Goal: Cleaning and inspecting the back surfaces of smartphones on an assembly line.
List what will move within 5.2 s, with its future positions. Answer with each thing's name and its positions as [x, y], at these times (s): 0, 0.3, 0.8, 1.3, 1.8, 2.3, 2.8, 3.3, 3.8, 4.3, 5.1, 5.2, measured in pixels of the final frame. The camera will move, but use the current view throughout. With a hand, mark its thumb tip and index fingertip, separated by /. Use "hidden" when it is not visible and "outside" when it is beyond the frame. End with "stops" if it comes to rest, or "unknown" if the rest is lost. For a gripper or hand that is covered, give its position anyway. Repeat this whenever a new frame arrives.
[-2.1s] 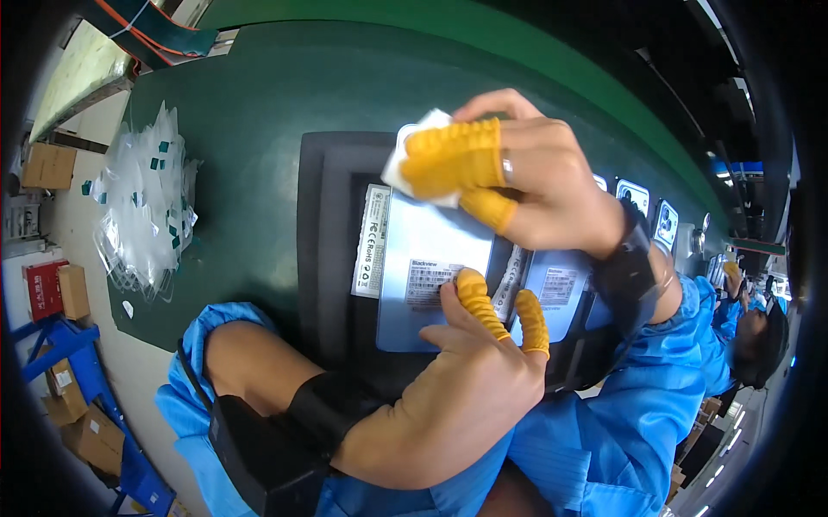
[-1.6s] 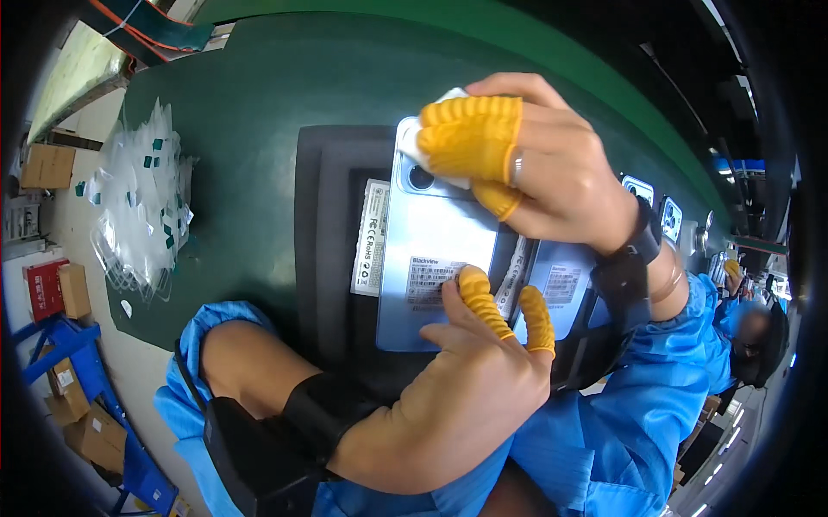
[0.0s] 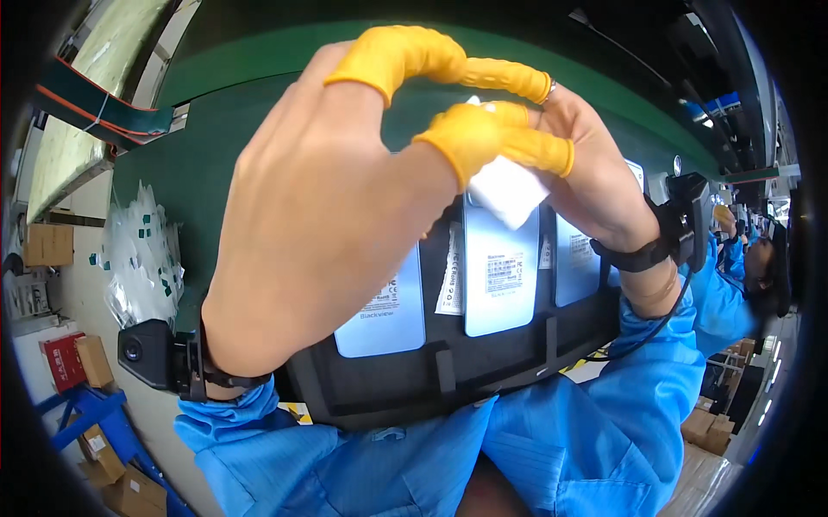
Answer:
white cleaning wipe: [505, 178] [458, 157] [388, 160] [323, 192] [336, 165] [412, 152] [521, 181] [475, 196] [523, 182] [685, 224] [544, 182] [560, 200]
left hand: [404, 161]/[448, 110] [433, 149]/[396, 124] [427, 328]/[417, 289] [425, 331]/[421, 292] [420, 330]/[427, 290] [419, 327]/[426, 289] [433, 345]/[435, 298] [473, 355]/[469, 326] [466, 348]/[470, 324] [484, 340]/[513, 301] [542, 323]/[545, 296] [541, 321]/[543, 295]
right hand: [516, 144]/[465, 81] [512, 150]/[460, 117] [417, 158]/[395, 143] [379, 222]/[367, 209] [392, 177]/[359, 158] [454, 177]/[422, 164] [543, 190]/[528, 166] [520, 223]/[524, 215] [537, 226]/[535, 219] [692, 234]/[695, 217] [573, 213]/[569, 205] [586, 219]/[585, 215]

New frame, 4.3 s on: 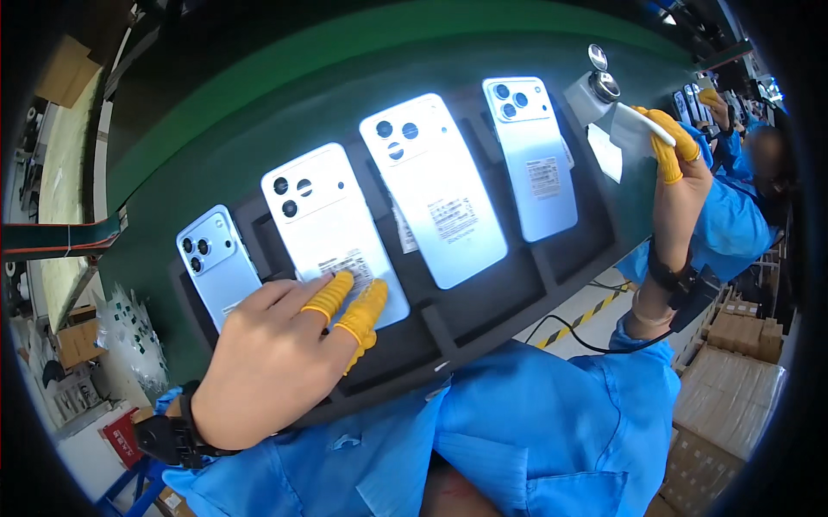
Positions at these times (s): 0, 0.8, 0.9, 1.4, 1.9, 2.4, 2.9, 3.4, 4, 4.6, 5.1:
white cleaning wipe: [637, 127] [381, 151] [413, 160] [397, 152] [605, 138] [596, 165] [595, 174] [521, 132] [480, 109] [534, 124] [531, 125]
left hand: [349, 345]/[365, 301] [423, 314]/[423, 282] [420, 313]/[421, 282] [418, 312]/[421, 279] [412, 310]/[404, 294] [412, 308]/[396, 292] [483, 280]/[493, 249] [491, 281]/[493, 257] [500, 279]/[504, 255] [491, 277]/[494, 257] [487, 275]/[490, 259]
right hand: [650, 137]/[647, 114] [432, 175]/[428, 167] [458, 174]/[459, 169] [438, 178]/[430, 173] [618, 138]/[606, 118] [606, 164]/[590, 142] [613, 172]/[600, 152] [541, 156]/[538, 148] [505, 137]/[502, 131] [549, 133]/[541, 123] [546, 143]/[541, 128]

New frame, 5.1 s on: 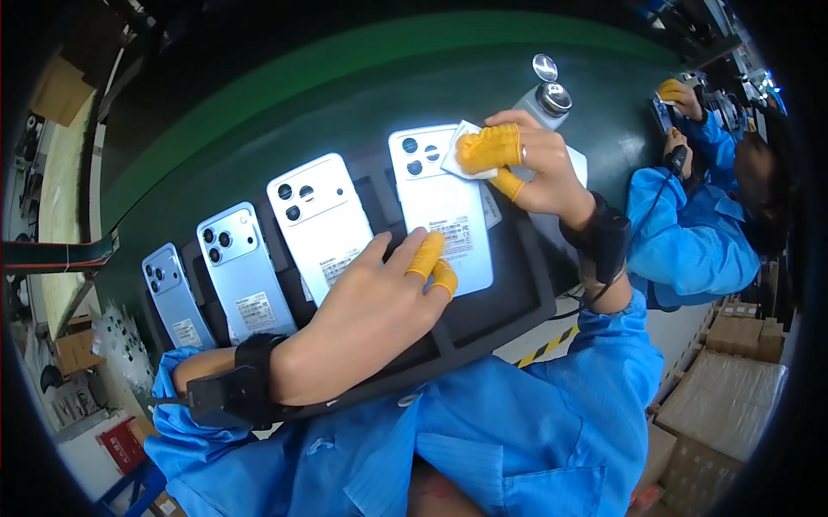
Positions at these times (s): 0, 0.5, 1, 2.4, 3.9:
white cleaning wipe: [463, 150] [465, 185] [501, 160] [556, 90] [556, 90]
light blue smartphone: [323, 233] [323, 233] [323, 233] [323, 233] [351, 288]
left hand: [417, 301]/[422, 285] [417, 302]/[424, 281] [415, 302]/[420, 280] [261, 256]/[232, 190] [308, 312]/[282, 225]
right hand: [488, 166]/[479, 151] [487, 206]/[471, 194] [517, 163]/[505, 147] [561, 103]/[579, 67] [424, 310]/[368, 239]

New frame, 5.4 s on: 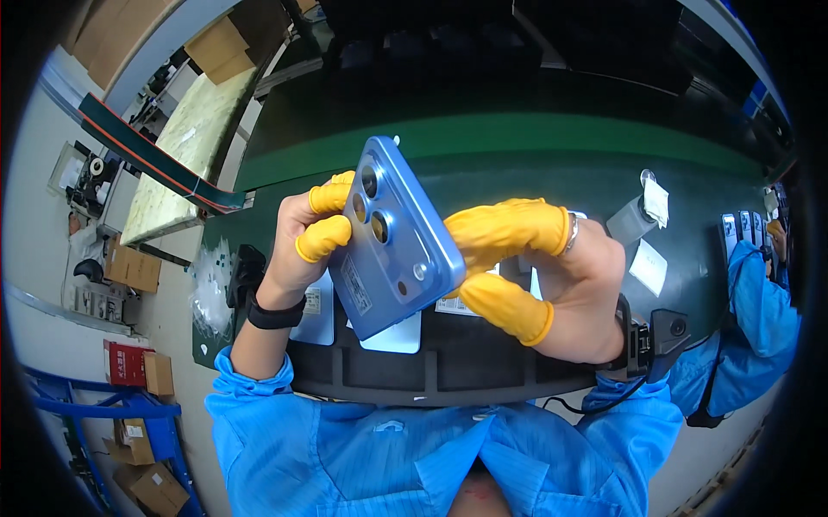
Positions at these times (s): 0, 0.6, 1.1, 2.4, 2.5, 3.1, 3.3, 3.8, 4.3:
light blue smartphone: [388, 239] [454, 230] [474, 261] [486, 260] [487, 258] [460, 225] [444, 238] [483, 286] [483, 286]
light blue smartphone: [536, 282] [536, 282] [577, 290] [566, 267] [569, 266] [613, 240] [650, 245] [573, 268] [572, 262]
left hand: [343, 236]/[369, 201] [431, 235]/[430, 205] [440, 268]/[445, 240] [494, 255]/[491, 174] [493, 257]/[484, 174] [441, 194]/[467, 209] [428, 196]/[461, 211] [428, 271]/[421, 197] [299, 281]/[287, 225]
right hand: [456, 305]/[455, 238] [577, 250]/[587, 195] [590, 307]/[613, 238] [567, 258]/[577, 185] [572, 259]/[580, 186] [622, 213]/[610, 222] [657, 225]/[639, 225] [591, 247]/[595, 202] [426, 255]/[443, 202]

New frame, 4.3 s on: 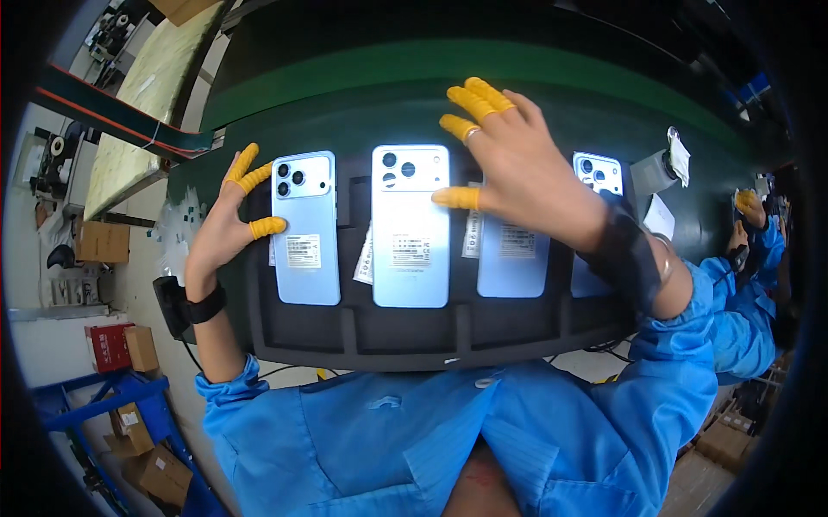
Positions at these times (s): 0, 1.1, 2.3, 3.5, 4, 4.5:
light blue smartphone: [305, 227] [304, 239] [278, 175] [334, 222] [334, 222] [253, 232]
light blue smartphone: [410, 226] [407, 223] [417, 141] [402, 230] [402, 230] [390, 223]
light blue smartphone: [514, 233] [514, 233] [514, 233] [514, 233] [514, 233] [522, 210]
light blue smartphone: [598, 213] [598, 213] [598, 213] [598, 213] [598, 213] [653, 215]
black foam tray: [446, 252] [446, 252] [446, 252] [446, 252] [456, 219] [435, 206]
left hand: [284, 229]/[266, 163] [290, 213]/[253, 145] [233, 172]/[257, 151] [256, 213]/[241, 184] [257, 259]/[250, 236] [195, 242]/[185, 212]
right hand: [445, 192]/[463, 131] [398, 185]/[415, 118] [472, 94]/[439, 111] [544, 203]/[561, 147] [612, 258]/[610, 243] [658, 239]/[670, 212]

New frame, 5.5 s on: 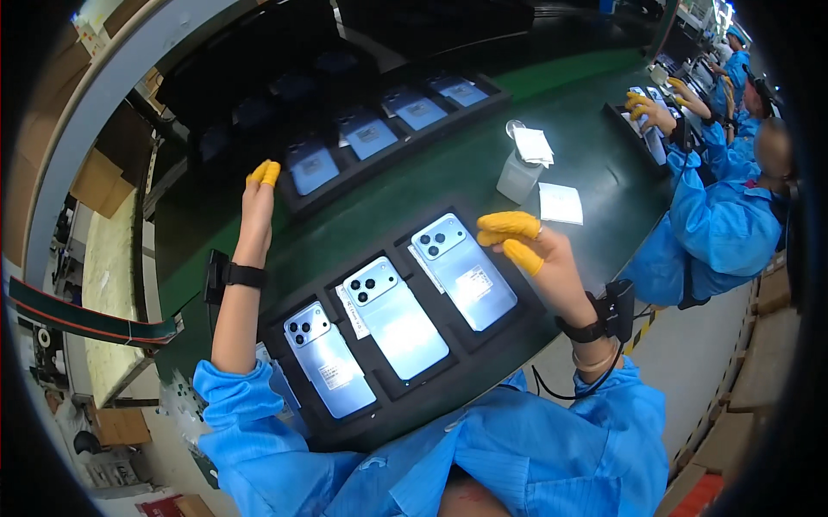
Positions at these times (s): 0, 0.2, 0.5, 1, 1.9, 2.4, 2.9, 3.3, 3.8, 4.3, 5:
black foam tray: [391, 129] [405, 120] [405, 120] [408, 117] [421, 111] stops
light blue smartphone: [463, 271] [463, 271] [463, 271] [463, 271] [464, 278] [464, 287] [458, 262] [451, 254] stops
light blue smartphone: [395, 318] [395, 318] [395, 318] [395, 318] [399, 320] [397, 325] [374, 308] [367, 308] stops
light blue smartphone: [329, 359] [329, 359] [329, 359] [329, 359] [329, 359] [329, 359] [329, 359] [329, 359] [340, 365] [319, 330] [307, 317]
light blue smartphone: [277, 385] [277, 385] [277, 385] [277, 385] [277, 385] [277, 385] [277, 385] [277, 385] [275, 392] [264, 365] [259, 359]
left hand: [269, 177]/[270, 165] [338, 225]/[346, 208] [364, 318]/[362, 297] [313, 190]/[307, 199] [380, 260]/[377, 240] [369, 295]/[360, 275] [346, 265]/[345, 245] [257, 341]/[248, 334] [257, 352]/[254, 342] [242, 332]/[234, 319] [267, 419]/[261, 414]
right hand: [502, 249]/[488, 225] [485, 250]/[471, 232] [446, 254]/[441, 237] [445, 248]/[440, 235] [448, 244]/[441, 229] [444, 242]/[445, 233] [436, 214]/[428, 197] [322, 327]/[319, 306] [306, 330]/[314, 311] [292, 294]/[284, 270] [282, 408]/[258, 389]

